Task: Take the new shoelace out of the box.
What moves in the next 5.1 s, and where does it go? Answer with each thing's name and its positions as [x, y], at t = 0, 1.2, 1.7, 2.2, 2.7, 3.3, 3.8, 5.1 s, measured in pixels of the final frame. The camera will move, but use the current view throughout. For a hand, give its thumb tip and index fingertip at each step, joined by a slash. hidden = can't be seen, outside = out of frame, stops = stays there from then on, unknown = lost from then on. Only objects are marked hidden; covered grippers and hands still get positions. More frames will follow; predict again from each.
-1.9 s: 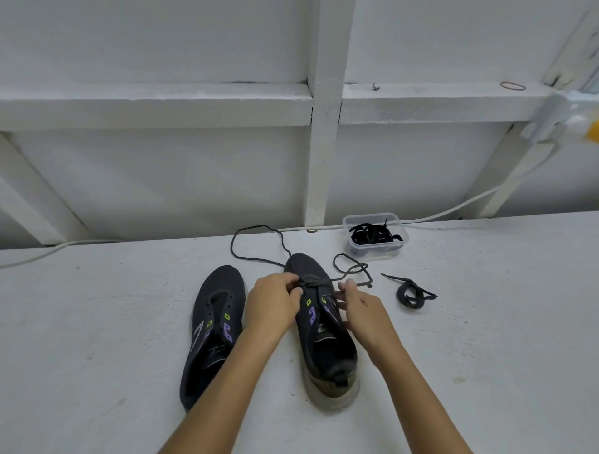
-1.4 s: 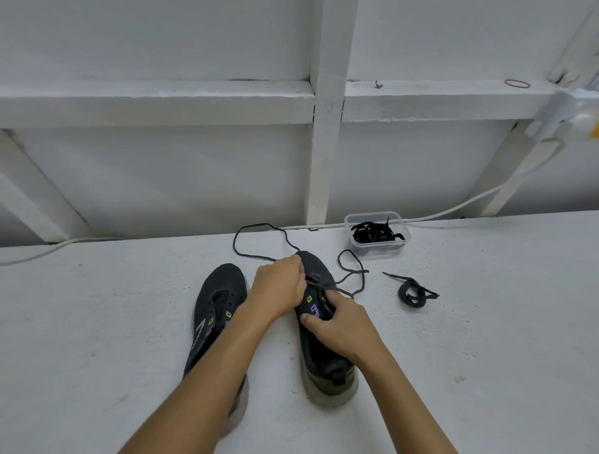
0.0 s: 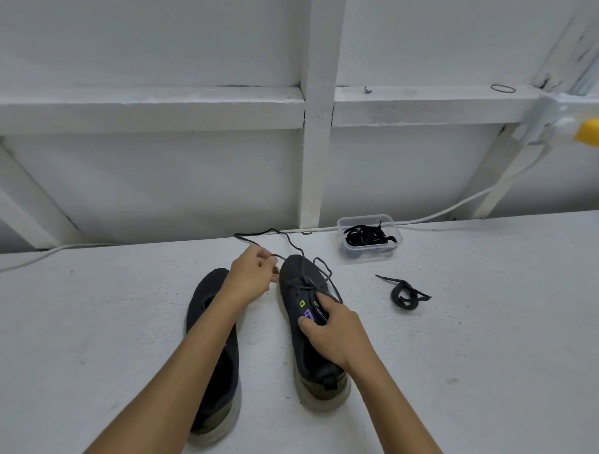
dark gray shoelace: [290, 255] [290, 273] [290, 271] [289, 270] [290, 270] [281, 260] [267, 259] [292, 258]
left hand: [274, 257]/[274, 258] [296, 280]/[291, 289] [300, 281]/[294, 281] [275, 271]/[280, 275] [291, 281]/[291, 276] [279, 271]/[279, 254] [265, 269]/[269, 274] [330, 318]/[295, 281]
right hand: [304, 316]/[306, 313] [302, 314]/[307, 299] [304, 316]/[310, 314] [304, 317]/[308, 310] [303, 316]/[307, 305] [303, 316]/[309, 296] [302, 317]/[310, 298] [319, 289]/[315, 287]

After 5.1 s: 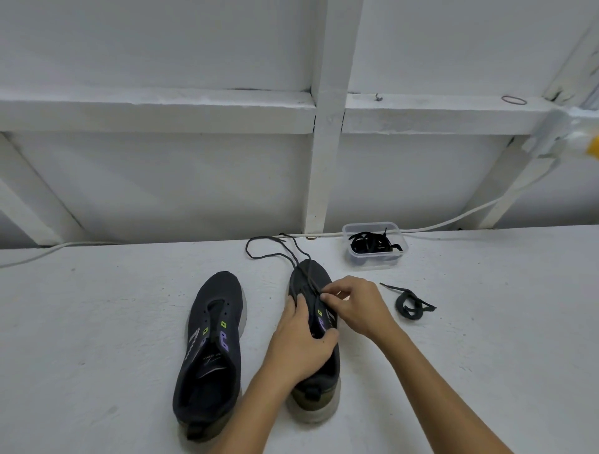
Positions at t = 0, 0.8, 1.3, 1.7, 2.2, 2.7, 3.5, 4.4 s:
dark gray sneaker: [315, 335] [316, 334] [310, 331] [296, 332] stops
dark gray shoelace: [297, 264] [325, 254] [326, 255] [320, 257] [319, 258] [319, 258] [341, 262] [346, 271]
left hand: [335, 326]/[299, 287] [331, 328]/[298, 291] [321, 322]/[287, 291] [310, 320]/[279, 287] [313, 323]/[279, 287] [313, 324]/[280, 288] [312, 327]/[284, 289] [312, 325]/[279, 290]
right hand: [323, 296]/[320, 294] [360, 260]/[356, 264] [343, 269]/[338, 275] [304, 291]/[304, 289] [304, 290]/[305, 288] [305, 292]/[307, 288] [344, 269]/[339, 272] [334, 284]/[328, 288]

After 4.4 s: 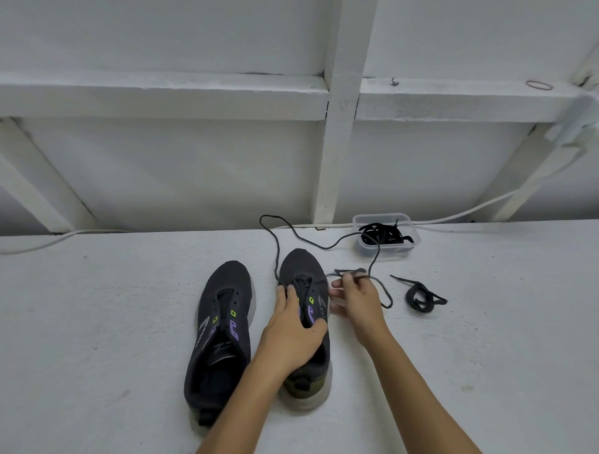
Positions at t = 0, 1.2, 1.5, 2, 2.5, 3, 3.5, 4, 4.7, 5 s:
dark gray sneaker: [308, 324] [315, 334] [317, 334] [321, 341] [312, 345] stops
dark gray shoelace: [356, 262] [348, 270] [347, 275] [348, 295] [360, 245] [350, 187] [376, 202] [320, 232] [327, 210] [323, 245]
left hand: [321, 316]/[288, 280] [327, 284]/[326, 276] [323, 282]/[326, 288] [336, 290]/[336, 295] [357, 245]/[365, 263] [357, 206]/[352, 173] [366, 234]/[369, 246] [305, 199]/[305, 221] [300, 215]/[314, 237] [315, 238]/[301, 254]
right hand: [344, 275]/[337, 279] [336, 274]/[333, 280] [337, 277]/[334, 286] [347, 263]/[337, 274] [352, 196]/[341, 191] [341, 173]/[326, 162] [371, 160]/[351, 154] [324, 197]/[285, 216] [415, 151]/[289, 187] [371, 180]/[288, 247]

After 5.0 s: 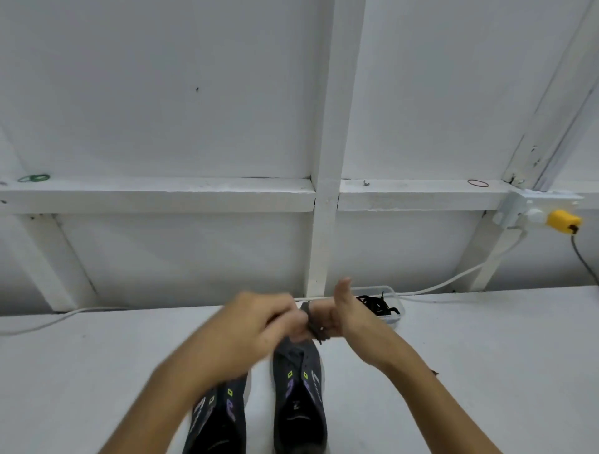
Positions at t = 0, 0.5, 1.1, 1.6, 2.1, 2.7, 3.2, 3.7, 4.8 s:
dark gray shoelace: [314, 322] [308, 311] [309, 320] [314, 303] [309, 327] [300, 353] [324, 376] [364, 385] [389, 377]
left hand: [307, 316]/[296, 331] [310, 341]/[298, 362] [306, 351]/[298, 367] [320, 361]/[332, 379] [305, 315]/[312, 325] [305, 325]/[307, 321] [313, 346]/[321, 346] [359, 362]/[365, 365] [380, 360]/[383, 362]
right hand: [347, 271]/[285, 324] [346, 268]/[278, 305] [347, 275]/[278, 317] [371, 258]/[283, 295] [358, 265]/[274, 323] [329, 289]/[262, 352] [310, 344]/[317, 376] [374, 339]/[374, 379] [392, 345]/[389, 370]

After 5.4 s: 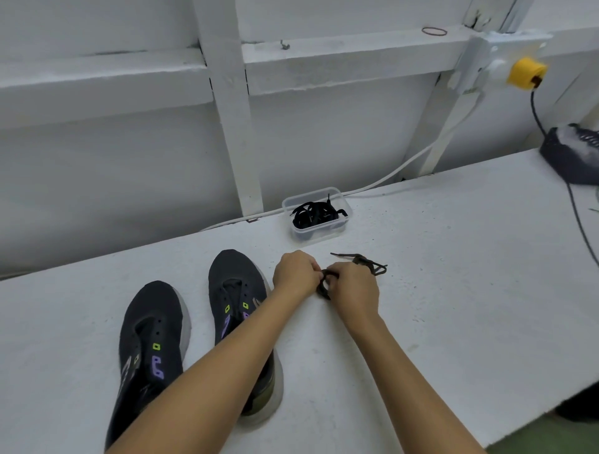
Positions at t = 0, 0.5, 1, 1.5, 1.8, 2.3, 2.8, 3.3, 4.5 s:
dark gray sneaker: [241, 326] [241, 326] [241, 336] [236, 350] [238, 358] stops
dark gray sneaker: [150, 360] [150, 360] [152, 382] [172, 376] [176, 381] stops
flat black shoelace: [315, 214] [315, 214] [315, 214] [315, 214] [315, 214] [315, 214] [303, 214] [304, 203] [185, 265]
left hand: [316, 274]/[318, 275] [282, 261]/[280, 249] [118, 356]/[110, 331] [144, 369]/[131, 337] [151, 374]/[141, 341] [116, 371]/[114, 351] [120, 364]/[116, 342] [120, 363]/[117, 342] [107, 336]/[113, 326]
right hand: [334, 276]/[326, 278] [312, 267]/[310, 255] [250, 305]/[248, 283] [241, 326]/[245, 298] [242, 336]/[247, 306] [309, 218]/[308, 219] [300, 216]/[311, 219] [308, 198]/[303, 196] [179, 264]/[186, 256]

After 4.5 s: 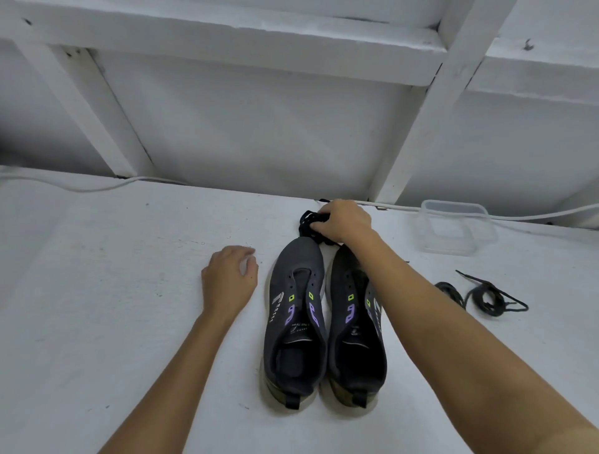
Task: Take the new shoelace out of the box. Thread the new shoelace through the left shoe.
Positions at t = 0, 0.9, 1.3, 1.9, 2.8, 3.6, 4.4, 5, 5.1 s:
flat black shoelace: [314, 227] [315, 225] [293, 201] [304, 215] [308, 216] [265, 212] [239, 234] [249, 228] [247, 233]
left hand: [249, 260]/[252, 254] [297, 226]/[300, 224] [277, 193]/[282, 189] [285, 192]/[294, 184] [317, 230]/[316, 227] [251, 207]/[240, 212] [228, 215]/[238, 208] [234, 224]/[241, 244] [231, 224]/[239, 247]
right hand: [314, 224]/[318, 219] [327, 232]/[332, 220] [345, 232]/[336, 223] [307, 191]/[303, 199] [356, 224]/[346, 216] [302, 203]/[297, 204] [253, 241]/[248, 239] [335, 194]/[323, 195] [347, 213]/[320, 199]

